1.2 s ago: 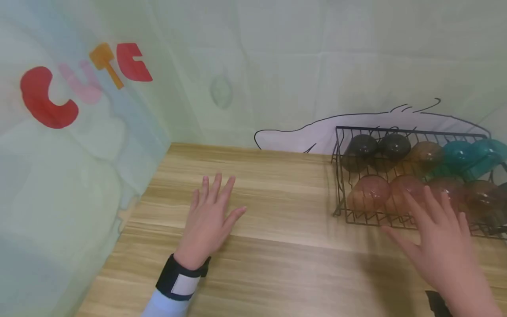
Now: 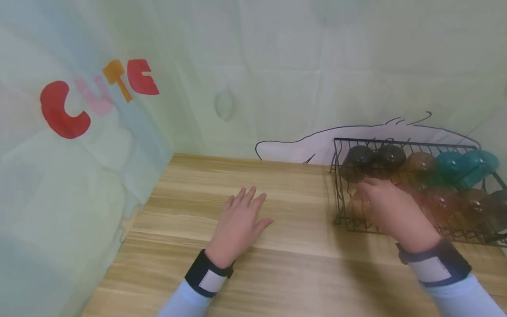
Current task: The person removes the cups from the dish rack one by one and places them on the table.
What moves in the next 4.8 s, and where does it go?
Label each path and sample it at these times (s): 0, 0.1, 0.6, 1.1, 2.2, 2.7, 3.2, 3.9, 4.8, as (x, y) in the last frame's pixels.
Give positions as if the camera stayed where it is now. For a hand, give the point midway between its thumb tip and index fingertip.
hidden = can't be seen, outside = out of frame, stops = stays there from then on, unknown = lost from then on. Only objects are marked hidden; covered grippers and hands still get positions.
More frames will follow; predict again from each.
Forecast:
translucent pink cup: (361, 202) (361, 201) (371, 193) (343, 182) (298, 182) (295, 182) (266, 175) (203, 166) (190, 173)
left hand: (259, 207) (258, 207) (253, 203) (251, 192) (277, 180) (274, 175) (249, 169) (194, 163) (183, 170)
right hand: (339, 198) (340, 198) (360, 191) (338, 183) (294, 187) (289, 192) (300, 192) (306, 195) (305, 196)

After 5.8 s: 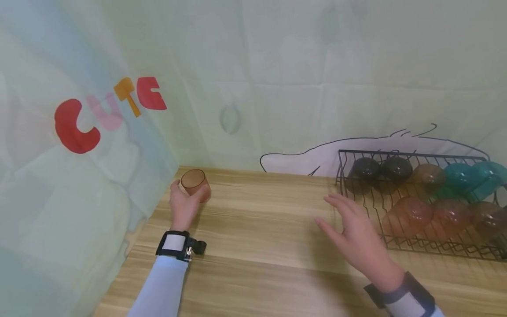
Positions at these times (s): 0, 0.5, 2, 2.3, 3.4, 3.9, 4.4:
translucent pink cup: (409, 217) (409, 217) (403, 217) (403, 217) (381, 193) (343, 188) (318, 191)
left hand: (184, 182) (200, 174) (277, 217) (279, 219) (272, 212) (274, 204) (278, 200)
right hand: (310, 207) (333, 198) (382, 212) (382, 212) (370, 187) (342, 186) (318, 193)

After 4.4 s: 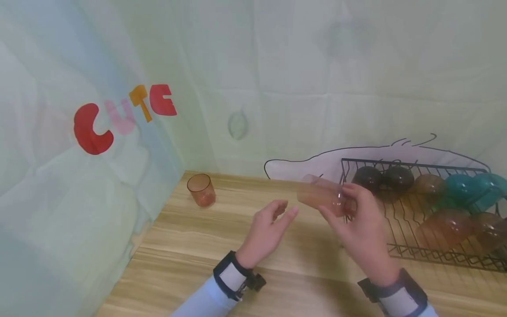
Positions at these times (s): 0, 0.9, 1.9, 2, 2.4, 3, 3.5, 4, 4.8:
translucent pink cup: (322, 195) (308, 200) (295, 199) (289, 197) (266, 191) (236, 191) (230, 191) stops
left hand: (282, 204) (286, 197) (278, 193) (274, 192) (255, 189) (228, 188) (220, 189) stops
right hand: (321, 197) (303, 204) (297, 209) (299, 209) (306, 210) (306, 211) (307, 212) (308, 213) (328, 207)

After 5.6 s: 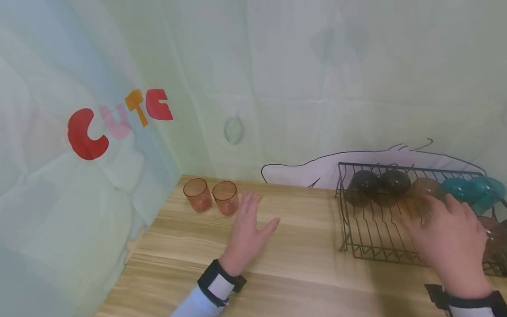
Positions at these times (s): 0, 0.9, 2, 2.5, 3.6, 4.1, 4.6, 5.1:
translucent pink cup: hidden (439, 231) (413, 214) (340, 205) (299, 216) (295, 212) (278, 202) (261, 201)
left hand: (260, 206) (266, 220) (267, 220) (265, 208) (281, 212) (275, 205) (264, 197) (252, 196)
right hand: (398, 208) (411, 233) (381, 207) (332, 208) (293, 222) (289, 220) (292, 221) (296, 221)

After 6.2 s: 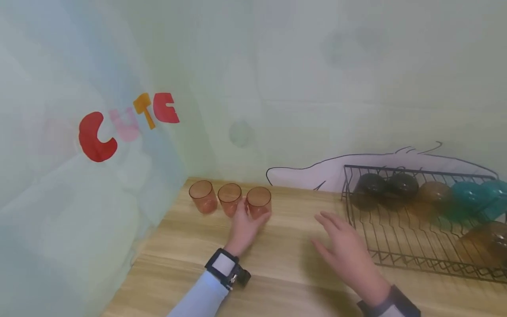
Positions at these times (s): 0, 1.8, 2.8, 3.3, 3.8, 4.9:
translucent amber cup: (486, 243) (476, 240) (454, 222) (409, 210) (348, 210) (308, 220)
left hand: (249, 203) (275, 220) (276, 225) (277, 225) (280, 223) (287, 216)
right hand: (305, 225) (463, 224) (445, 218) (395, 200) (341, 210) (303, 226)

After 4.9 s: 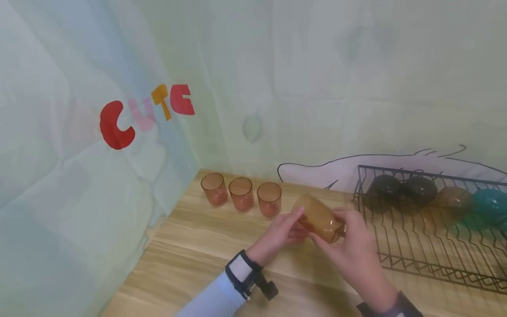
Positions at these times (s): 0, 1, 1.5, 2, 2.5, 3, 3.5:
translucent amber cup: (318, 218) (311, 215) (303, 207) (298, 204) stops
left hand: (297, 213) (299, 206) (294, 200) (290, 199) (288, 200) (281, 206) (293, 224)
right hand: (312, 223) (311, 225) (314, 224) (315, 223) (317, 224) (346, 212) (368, 193)

